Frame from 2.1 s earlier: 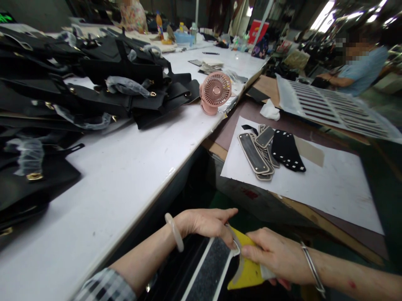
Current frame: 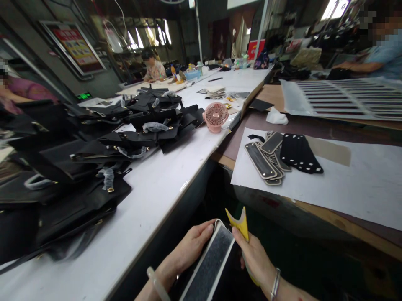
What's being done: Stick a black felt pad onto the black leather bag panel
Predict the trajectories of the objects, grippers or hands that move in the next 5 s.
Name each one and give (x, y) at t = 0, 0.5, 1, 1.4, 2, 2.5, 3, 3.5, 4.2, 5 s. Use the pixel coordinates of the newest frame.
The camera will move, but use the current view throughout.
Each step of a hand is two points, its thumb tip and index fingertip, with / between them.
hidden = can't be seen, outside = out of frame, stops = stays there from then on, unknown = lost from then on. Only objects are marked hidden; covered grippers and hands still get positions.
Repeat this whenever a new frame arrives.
yellow scraper tool: hidden hidden (226, 212) (238, 220) (226, 211) (230, 216) (236, 228) (243, 215) (228, 212) (231, 217)
black leather handbag: (206, 268) (211, 258) (209, 264) (211, 265) (212, 256) (215, 262) (211, 276) (203, 279) (204, 272) (203, 282)
left hand: (216, 224)/(224, 222) (215, 223)/(224, 226) (214, 225)/(222, 230) (213, 227)/(203, 209) (212, 225)/(216, 229) (212, 225)/(216, 232) (215, 228)/(222, 231) (215, 228)/(222, 225) (216, 223)/(214, 236) (219, 223)/(224, 229)

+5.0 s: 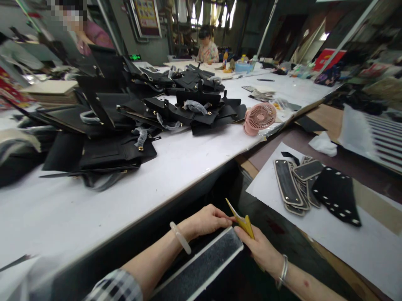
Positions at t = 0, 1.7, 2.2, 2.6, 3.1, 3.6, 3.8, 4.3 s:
yellow scraper tool: (245, 225) (151, 265) (144, 274) (143, 275) (142, 278) (148, 275) (150, 277) (164, 279)
black leather handbag: (201, 269) (207, 261) (198, 269) (189, 276) (175, 288) (180, 285) (183, 285) (180, 300)
left hand: (234, 226)/(235, 233) (164, 254)/(172, 257) unknown
right hand: (234, 226)/(228, 222) (126, 289)/(148, 260) outside/(135, 276) outside/(135, 280) outside/(135, 282) outside/(140, 279) outside/(143, 277) (137, 294)/(161, 272)

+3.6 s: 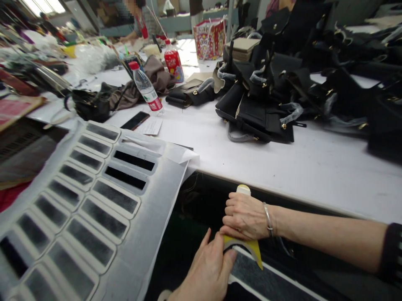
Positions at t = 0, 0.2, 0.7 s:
yellow scraper tool: (245, 234) (246, 237) (255, 253)
black leather handbag: (273, 282) (276, 285) outside
left hand: (234, 249)/(236, 246) (235, 250)/(238, 245) (231, 243)/(243, 251)
right hand: (220, 230)/(234, 226) (221, 230)/(236, 227) (234, 236)/(249, 242)

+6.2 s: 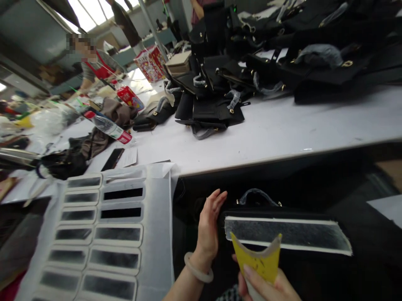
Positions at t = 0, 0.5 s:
yellow scraper tool: (258, 268) (326, 170)
left hand: (209, 201)/(220, 193) (225, 239)/(221, 211)
right hand: (238, 260)/(234, 285) (302, 158)/(302, 156)

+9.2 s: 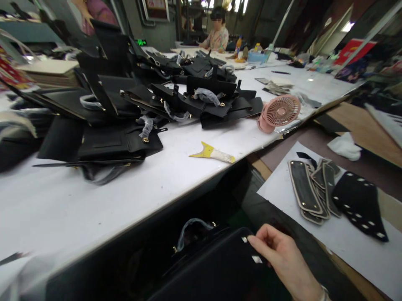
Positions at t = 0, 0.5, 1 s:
black leather handbag: (201, 255) (201, 249) (201, 283)
black studded base pad: (214, 274) (212, 269) (205, 294)
right hand: (249, 235)/(258, 248) (250, 232)/(253, 237) (239, 265)/(237, 233)

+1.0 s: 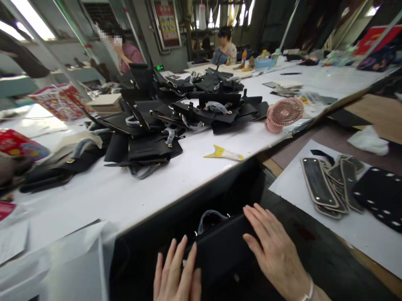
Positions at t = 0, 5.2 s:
black leather handbag: (217, 242) outside
black studded base pad: (220, 249) outside
right hand: (246, 234)/(244, 211) outside/(99, 288)

